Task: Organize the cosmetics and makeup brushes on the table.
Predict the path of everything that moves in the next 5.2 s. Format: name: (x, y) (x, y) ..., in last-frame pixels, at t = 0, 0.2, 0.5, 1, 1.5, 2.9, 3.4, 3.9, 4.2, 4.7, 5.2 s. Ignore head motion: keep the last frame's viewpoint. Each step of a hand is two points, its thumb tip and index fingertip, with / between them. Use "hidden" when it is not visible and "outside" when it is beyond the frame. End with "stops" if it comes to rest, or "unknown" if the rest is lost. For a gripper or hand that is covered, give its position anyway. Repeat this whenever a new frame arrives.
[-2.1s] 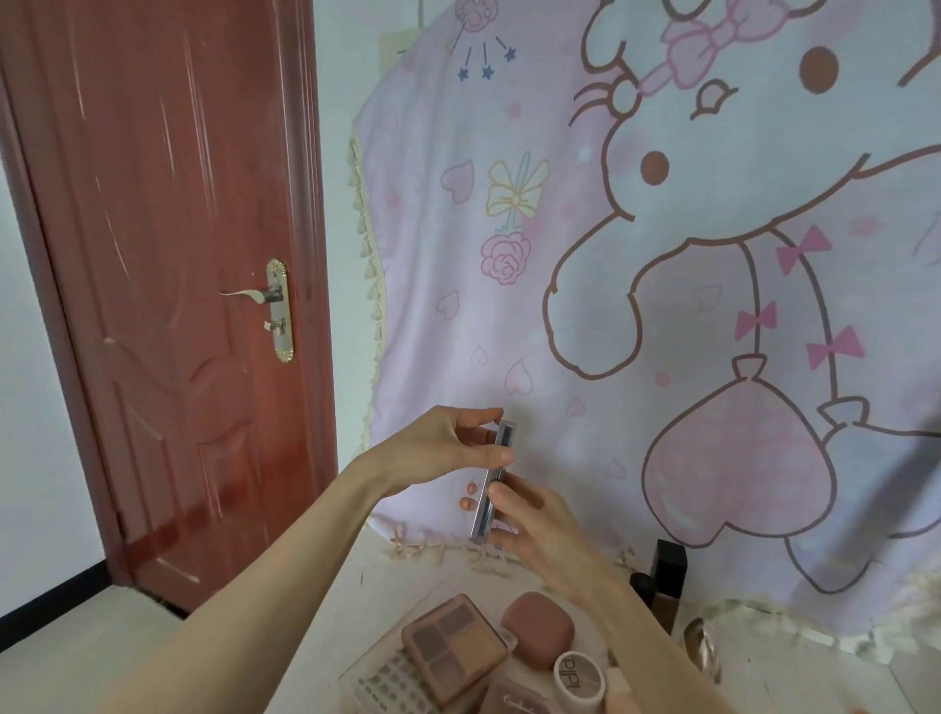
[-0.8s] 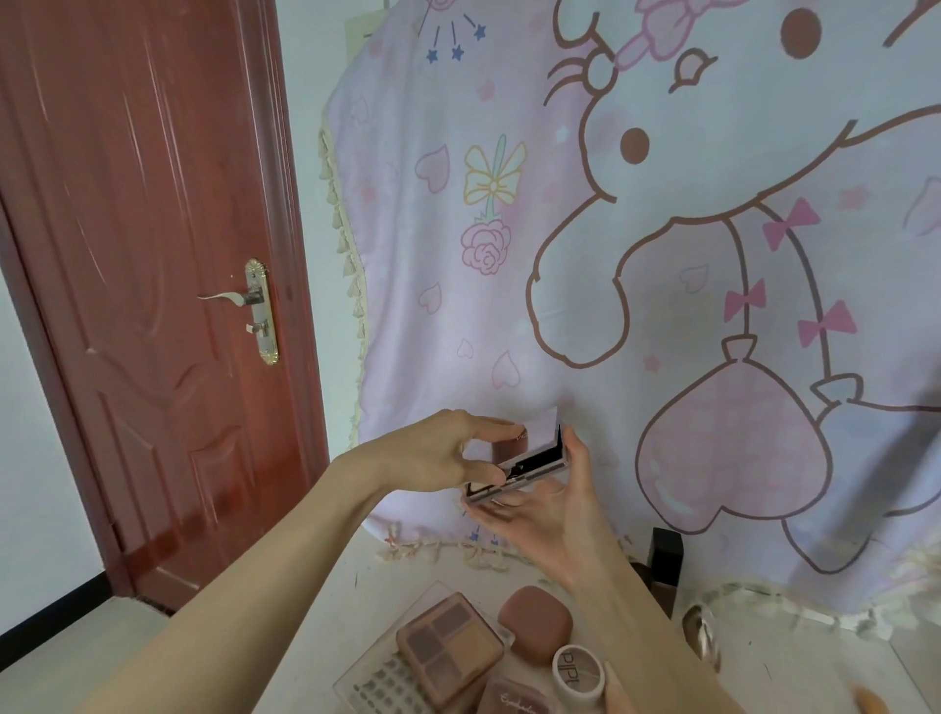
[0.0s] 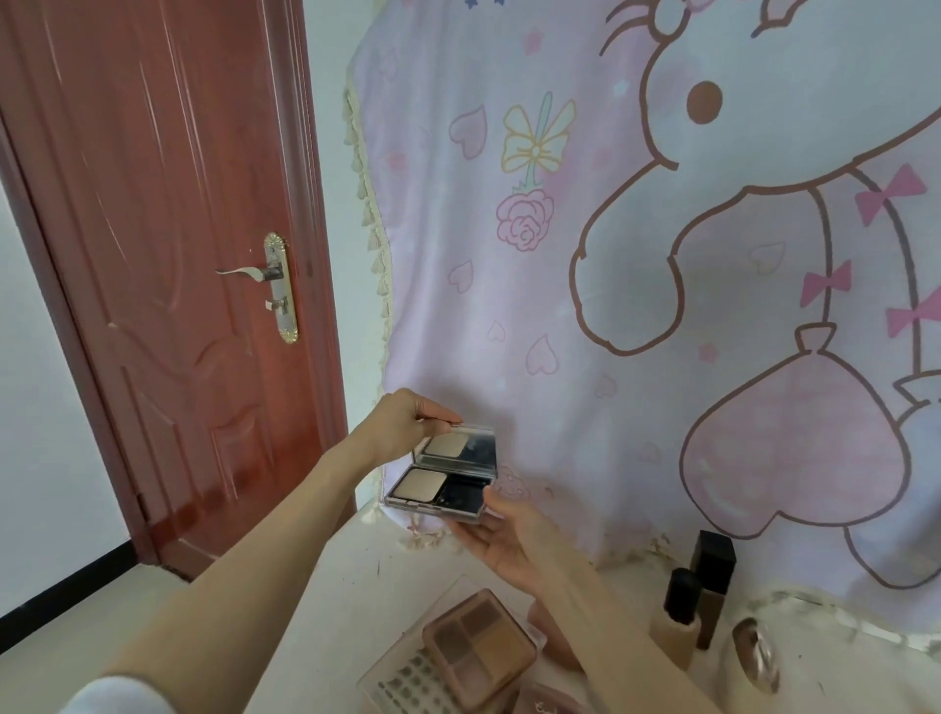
silver mirrored powder compact: (444, 478) (418, 485) (396, 496) (406, 504) stops
pink square palette with brown shades: (479, 648) (479, 648) (479, 648) (479, 648) (479, 648) (476, 642) (466, 642) (468, 561) (472, 551) (470, 547) (481, 547)
left hand: (445, 427)/(458, 421) (421, 432)/(435, 430) (409, 451)/(420, 449) (418, 464)/(430, 463) (419, 538)/(365, 476) (377, 592)/(376, 557) (376, 605)/(376, 565) (376, 575)/(362, 540) (457, 559)/(463, 507) (455, 542)/(457, 510) (447, 541)/(458, 506)
right hand: (471, 496)/(456, 495) (442, 506)/(430, 504) (419, 522)/(408, 512) (434, 505)/(439, 516) (438, 479)/(440, 499) (456, 628)/(449, 569) (473, 707)/(448, 589) (440, 588)/(459, 525) (456, 581)/(472, 521) (470, 574)/(477, 511) (466, 583)/(483, 503)

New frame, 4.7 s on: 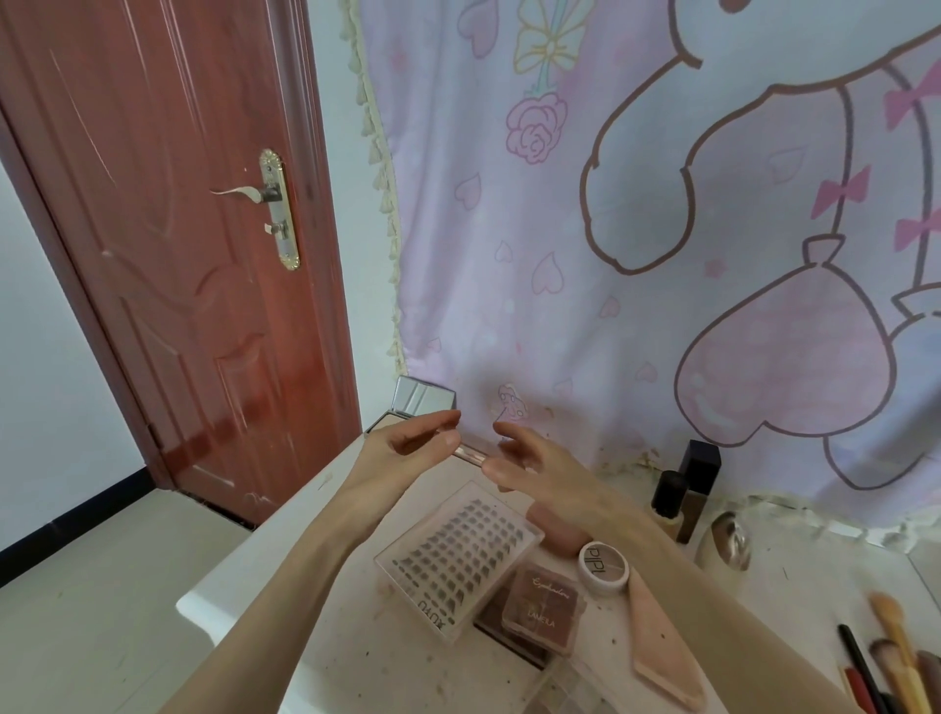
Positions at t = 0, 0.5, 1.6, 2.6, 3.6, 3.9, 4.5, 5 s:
pink square palette with brown shades: (476, 449) (488, 450) (466, 411) (459, 410) (473, 425) stops
rounded pink powder compact: (554, 527) (554, 527) (554, 527) (554, 527) (563, 526) (554, 527) (536, 459) (529, 477)
left hand: (463, 439)/(465, 415) (456, 438)/(466, 411) (469, 470)/(422, 423) (419, 474)/(425, 447) (387, 502)/(403, 482) (394, 512)/(404, 480) (394, 510)/(406, 486) (544, 530)/(546, 421)
right hand: (478, 464)/(482, 420) (473, 475)/(489, 410) (497, 386)/(479, 407) (497, 414)/(489, 427) (545, 500)/(536, 468) (548, 543)/(536, 484) (528, 432)/(530, 466) (543, 427)/(499, 461)

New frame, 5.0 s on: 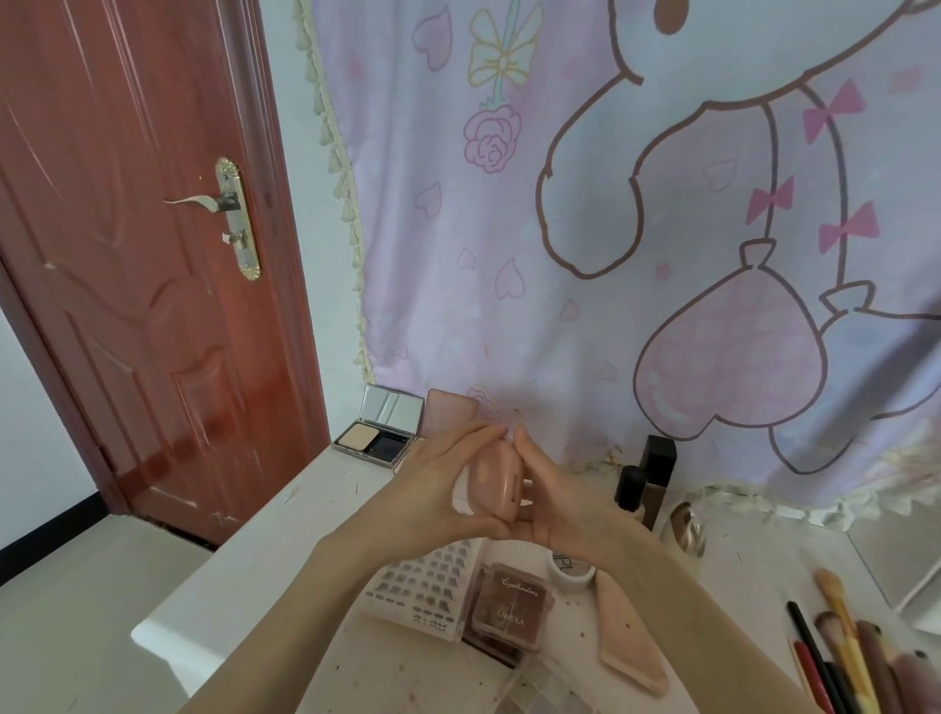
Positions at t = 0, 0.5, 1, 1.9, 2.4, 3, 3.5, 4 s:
rounded pink powder compact: (496, 478) (497, 457) (488, 443) (509, 445) (516, 451) (499, 460) (498, 452) (500, 440)
left hand: (511, 529)/(510, 422) (518, 498)/(497, 406) (493, 465)/(476, 408) (521, 479)/(513, 408) (525, 489)/(518, 412) (500, 438)/(515, 427) (493, 422)/(513, 446) (491, 412)/(521, 426)
right hand: (507, 428)/(467, 464) (510, 429)/(472, 447) (516, 450)/(489, 462) (533, 417)/(483, 444) (521, 442)/(490, 441) (476, 500)/(498, 423) (473, 490)/(506, 416) (471, 478)/(499, 408)

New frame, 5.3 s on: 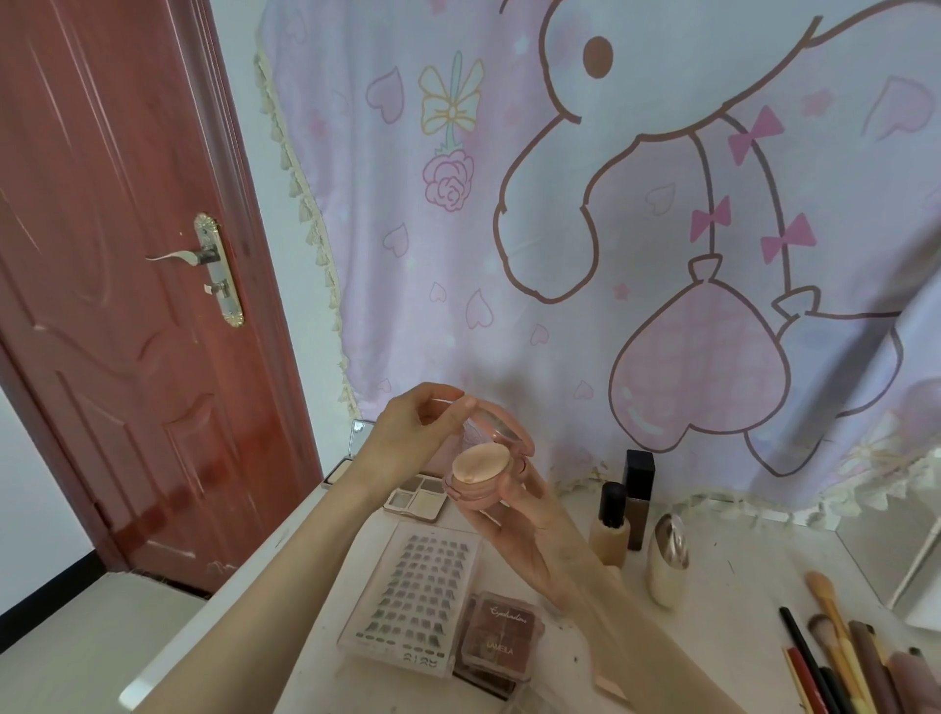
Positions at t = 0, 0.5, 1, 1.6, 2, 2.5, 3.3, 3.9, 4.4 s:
rounded pink powder compact: (488, 461) (485, 471) (485, 475) (484, 469) (481, 486) (478, 486) (477, 486) (480, 478) (480, 478)
clear false eyelash box: (412, 595) (412, 595) (412, 595) (412, 595) (412, 595) (412, 595) (412, 595) (412, 595) (413, 541)
left hand: (473, 396)/(468, 394) (497, 501)/(481, 416) (479, 521)/(470, 437) (479, 498)/(449, 442) (352, 533)/(349, 508) (359, 538)/(350, 504) (359, 540)/(351, 505) (359, 531)/(369, 549) (393, 505)/(394, 512)
right hand: (489, 476)/(475, 438) (500, 459)/(472, 437) (511, 446)/(466, 451) (501, 452)/(490, 452) (487, 472)/(488, 468) (503, 463)/(502, 470) (509, 472)/(507, 469) (471, 521)/(478, 530) (468, 494)/(464, 496)

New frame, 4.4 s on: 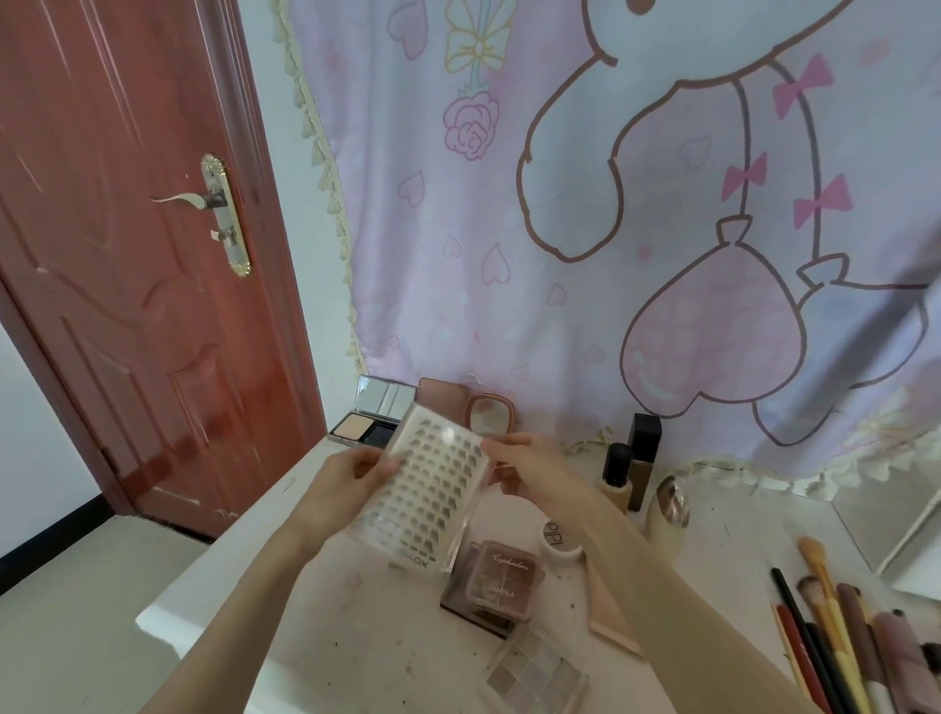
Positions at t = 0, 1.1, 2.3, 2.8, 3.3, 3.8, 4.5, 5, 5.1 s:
clear false eyelash box: (422, 489) outside outside outside outside outside outside outside outside
left hand: (403, 454)/(403, 461) outside outside outside outside outside outside outside outside
right hand: (477, 447)/(472, 450) outside outside outside outside outside outside outside outside

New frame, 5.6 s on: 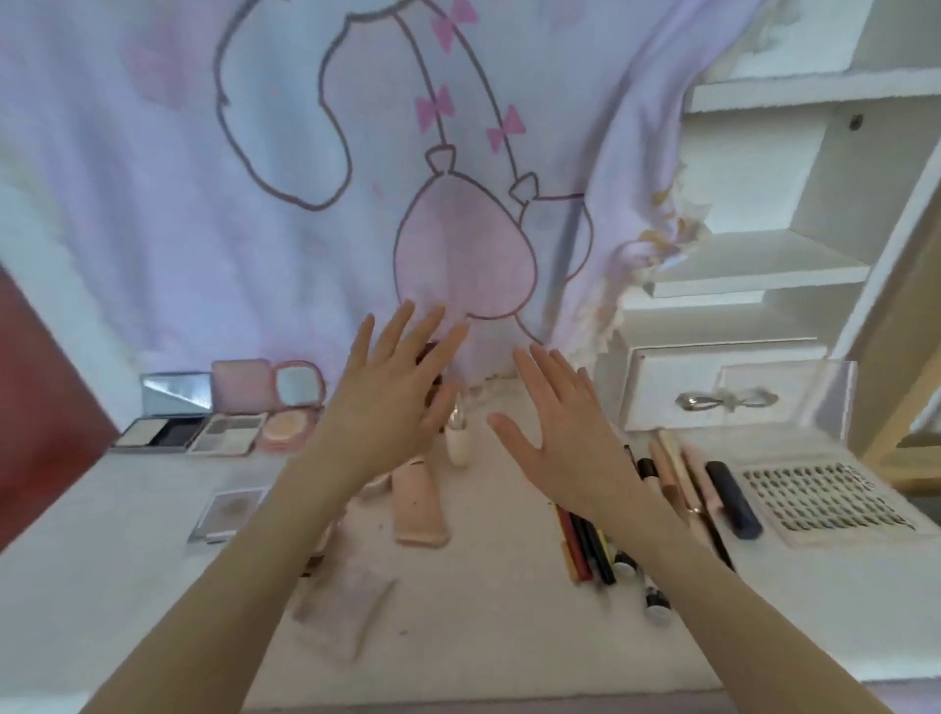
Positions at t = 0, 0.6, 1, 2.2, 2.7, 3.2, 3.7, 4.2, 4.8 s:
small clear four-color eyeshadow palette: hidden (293, 528) (272, 505) (309, 464) (307, 467) (288, 478) (269, 463) (156, 468) (93, 480)
left hand: (453, 379)/(457, 325) (201, 553)/(198, 492) (231, 520)/(239, 473) (284, 479)/(304, 453) (282, 479)/(302, 455) (260, 453)/(287, 440) (235, 409)/(267, 431) (166, 501)/(61, 468) (108, 491)/(11, 476)
right hand: (490, 409)/(514, 339) (271, 554)/(290, 479) (259, 509)/(260, 453) (302, 480)/(314, 436) (291, 485)/(310, 441) (284, 506)/(307, 445) (290, 423)/(277, 434) (183, 443)/(168, 446) (141, 454)/(130, 449)

